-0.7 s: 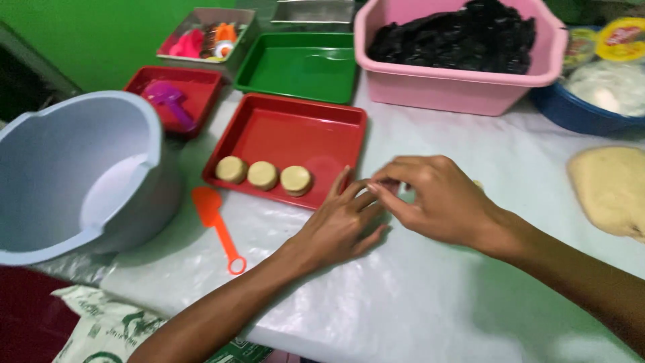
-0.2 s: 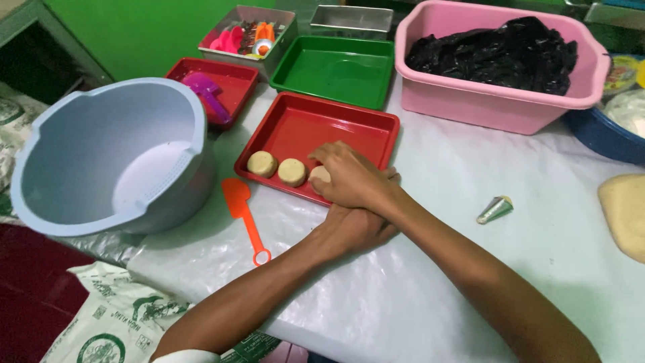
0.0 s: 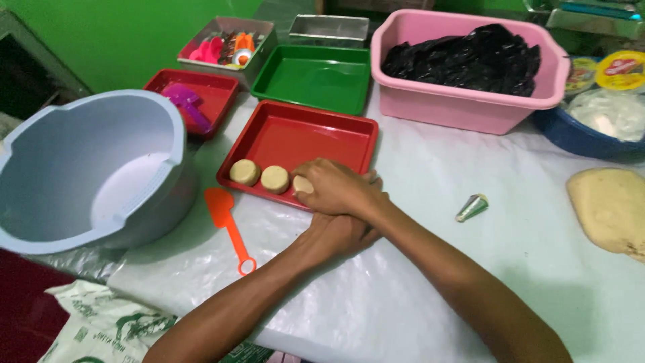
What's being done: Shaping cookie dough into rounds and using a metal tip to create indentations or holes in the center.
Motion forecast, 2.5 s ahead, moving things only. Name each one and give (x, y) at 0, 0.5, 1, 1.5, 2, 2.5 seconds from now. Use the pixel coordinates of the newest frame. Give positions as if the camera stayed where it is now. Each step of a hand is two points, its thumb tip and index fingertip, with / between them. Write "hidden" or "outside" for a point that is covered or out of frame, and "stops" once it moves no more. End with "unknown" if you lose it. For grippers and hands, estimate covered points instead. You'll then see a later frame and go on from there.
round piece of cookie dough: (304, 186) (308, 186) (318, 189) (376, 166) (445, 209) (436, 212)
left hand: (382, 222)/(379, 183) (384, 226)/(386, 191) (388, 226)/(390, 189) (395, 215)/(392, 195) (455, 201)/(448, 200) (442, 201)/(442, 205)
right hand: (298, 195)/(295, 175) (307, 196)/(309, 182) (317, 198)/(318, 190) (383, 163)/(381, 140) (467, 204)/(452, 190) (449, 237)/(450, 190)

